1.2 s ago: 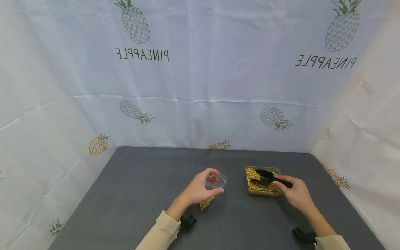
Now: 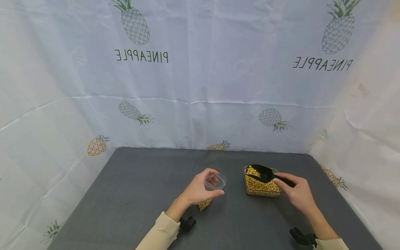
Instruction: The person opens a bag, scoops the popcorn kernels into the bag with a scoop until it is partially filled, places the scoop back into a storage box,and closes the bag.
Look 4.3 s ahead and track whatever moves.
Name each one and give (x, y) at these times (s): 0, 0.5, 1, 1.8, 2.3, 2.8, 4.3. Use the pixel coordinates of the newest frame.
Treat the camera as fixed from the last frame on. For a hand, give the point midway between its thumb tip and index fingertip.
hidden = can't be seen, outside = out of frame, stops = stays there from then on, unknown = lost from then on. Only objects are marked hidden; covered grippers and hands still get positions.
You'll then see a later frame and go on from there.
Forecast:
black plastic scoop: (266, 174) (259, 172) (258, 166) (241, 171) (236, 177) (234, 180) (232, 181)
right hand: (277, 180) (272, 177) (272, 171) (255, 175) (248, 179) (245, 182) (241, 182)

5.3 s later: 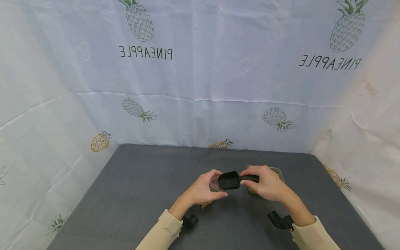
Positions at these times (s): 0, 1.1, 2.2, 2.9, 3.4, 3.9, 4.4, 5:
black plastic scoop: (233, 180) (251, 176) (276, 180) (284, 182) (280, 183) (276, 182) (275, 181) (272, 180)
right hand: (241, 182) (263, 179) (289, 183) (296, 185) (290, 186) (285, 186) (283, 185) (280, 183)

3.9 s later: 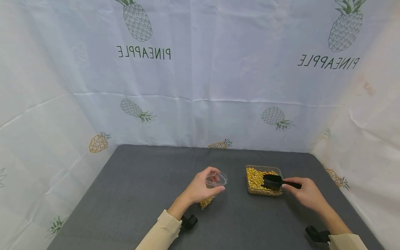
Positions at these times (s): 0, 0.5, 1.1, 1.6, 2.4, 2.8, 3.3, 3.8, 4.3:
black plastic scoop: (276, 182) (274, 181) (271, 179) (267, 178) (268, 177) (271, 178) (275, 178) (273, 176) (268, 173)
right hand: (284, 186) (282, 185) (279, 183) (275, 181) (277, 181) (282, 181) (286, 181) (284, 179) (279, 176)

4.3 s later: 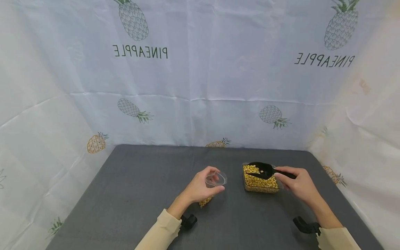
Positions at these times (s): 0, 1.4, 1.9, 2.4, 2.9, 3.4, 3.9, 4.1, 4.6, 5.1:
black plastic scoop: (266, 171) (242, 171) (236, 175) (235, 176) (234, 175) (233, 175) (232, 175) (231, 176) (232, 176) (241, 176)
right hand: (277, 174) (254, 174) (248, 176) (245, 176) (243, 176) (242, 176) (239, 177) (239, 178) (240, 177) (251, 176)

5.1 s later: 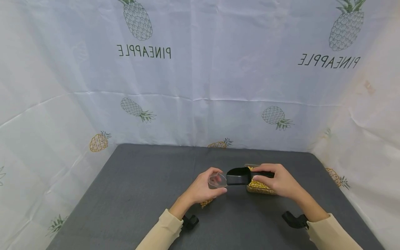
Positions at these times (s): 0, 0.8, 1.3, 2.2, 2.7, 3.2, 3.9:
black plastic scoop: (243, 176) (262, 180) (271, 182) (281, 182) (277, 182) (273, 180) (272, 180)
right hand: (254, 176) (273, 181) (283, 183) (291, 182) (286, 184) (281, 182) (279, 183)

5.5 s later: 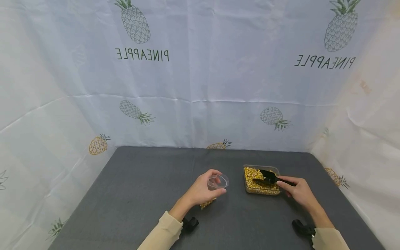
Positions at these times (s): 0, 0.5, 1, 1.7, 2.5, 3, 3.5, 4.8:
black plastic scoop: (269, 178) (270, 179) (271, 179) (275, 180) (263, 177) (254, 174) (246, 175) (237, 179)
right hand: (279, 181) (279, 182) (280, 182) (286, 182) (275, 180) (267, 178) (259, 177) (247, 180)

